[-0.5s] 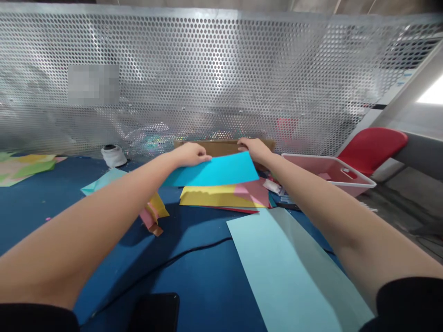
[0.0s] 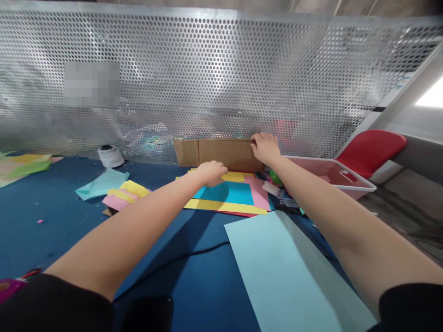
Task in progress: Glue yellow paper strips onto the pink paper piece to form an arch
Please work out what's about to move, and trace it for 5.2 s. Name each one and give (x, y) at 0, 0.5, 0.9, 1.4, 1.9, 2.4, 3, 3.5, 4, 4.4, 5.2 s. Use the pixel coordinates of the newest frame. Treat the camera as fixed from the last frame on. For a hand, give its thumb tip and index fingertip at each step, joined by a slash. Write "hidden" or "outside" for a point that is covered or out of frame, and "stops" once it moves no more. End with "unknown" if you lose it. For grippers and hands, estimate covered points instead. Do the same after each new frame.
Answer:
light blue paper sheet: (291, 272) (291, 272) (291, 272) (291, 272) outside outside outside outside outside outside outside
bright blue paper sheet: (225, 192) (222, 192) (220, 193) (214, 192) stops
right hand: (249, 146)/(252, 138) (245, 146)/(248, 139) (243, 152)/(240, 143) (252, 176)/(251, 178) (314, 269)/(323, 259) (286, 268)/(288, 244) (294, 275)/(304, 269) (303, 279)/(331, 285) (317, 301)/(300, 287) outside/(250, 329) outside

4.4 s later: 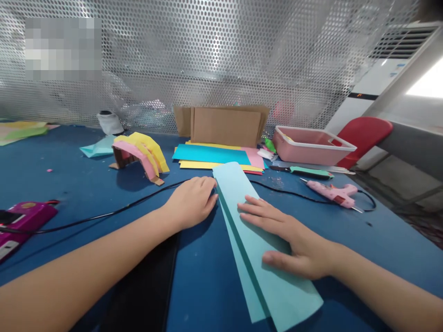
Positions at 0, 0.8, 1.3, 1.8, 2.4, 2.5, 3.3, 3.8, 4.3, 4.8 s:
left hand: (218, 197)/(216, 190) (249, 250)/(240, 200) (249, 250)/(239, 203) (248, 256)/(241, 205) (248, 257)/(241, 206) (248, 257)/(241, 206) (249, 257)/(241, 206) (249, 258)/(244, 207) (248, 258)/(240, 206) (248, 258)/(244, 209)
right hand: (261, 260)/(238, 216) (258, 273)/(236, 228) (261, 278)/(237, 229) (261, 282)/(235, 228) (262, 286)/(235, 229) (262, 285)/(235, 227) (261, 287)/(235, 224) unknown

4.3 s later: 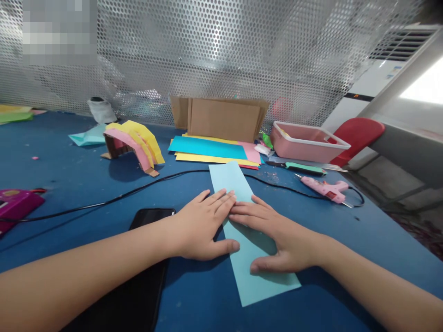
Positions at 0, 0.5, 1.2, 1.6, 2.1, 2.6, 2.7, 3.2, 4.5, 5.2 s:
light blue paper sheet: (249, 231) (249, 229) (249, 226) (248, 225) (248, 226) (250, 230) (253, 235) (259, 251) (259, 252) (257, 256)
right hand: (252, 275)/(229, 217) (258, 217)/(246, 215) (263, 221)/(254, 208) (291, 273)/(270, 241) (246, 197)/(242, 177) (234, 166)/(233, 164) (234, 169)/(233, 166) (243, 190)/(239, 179) (239, 199)/(231, 191) (250, 215)/(238, 204)

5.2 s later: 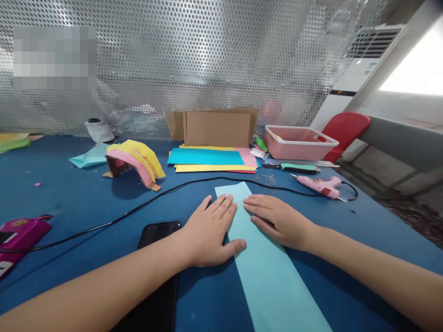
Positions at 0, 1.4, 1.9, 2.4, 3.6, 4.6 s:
light blue paper sheet: (264, 258) (272, 264) (269, 256) (230, 207) (224, 202) (221, 200)
green and black utility knife: (296, 167) (296, 167) (290, 165) hidden (277, 213) (265, 197)
left hand: (248, 243)/(238, 204) (249, 232)/(239, 203) (233, 201)/(223, 190) (208, 157)/(206, 135) (225, 230)/(230, 215) (263, 250)/(262, 253)
right hand: (254, 219)/(241, 210) (250, 180)/(251, 183) (304, 167)/(291, 166) unknown

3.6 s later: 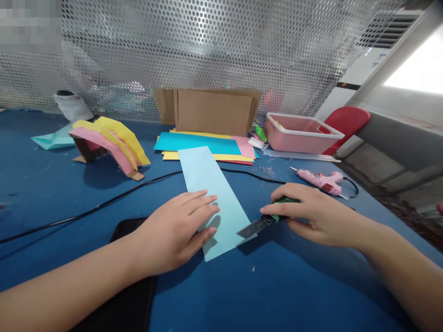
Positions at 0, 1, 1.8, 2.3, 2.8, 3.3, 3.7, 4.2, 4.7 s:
green and black utility knife: (276, 214) (263, 196) (263, 196) (263, 196) (281, 204) (299, 265) (298, 263) (287, 265) (281, 263)
left hand: (212, 233)/(219, 214) (257, 260)/(255, 263) (232, 208)/(231, 198) (234, 279)/(235, 228) (226, 263)/(228, 215) (228, 249)/(229, 213) unknown
right hand: (288, 214)/(260, 213) (268, 225)/(254, 216) (248, 182)/(235, 189) (295, 124)/(299, 105) (288, 215)/(272, 201) (323, 275)/(283, 261) (311, 270)/(275, 254) (297, 276)/(261, 252) (295, 274)/(258, 250)

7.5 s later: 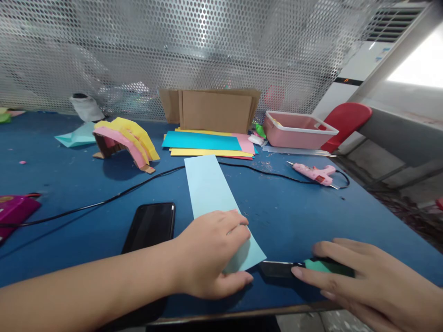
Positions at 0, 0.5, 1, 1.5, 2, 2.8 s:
green and black utility knife: hidden (315, 278) (296, 262) (279, 248) (279, 246) (276, 243)
left hand: (251, 282)/(247, 242) (254, 290)/(236, 254) (252, 269)/(238, 251) (247, 264)/(249, 226) (246, 264)/(248, 226) (247, 265)/(240, 213)

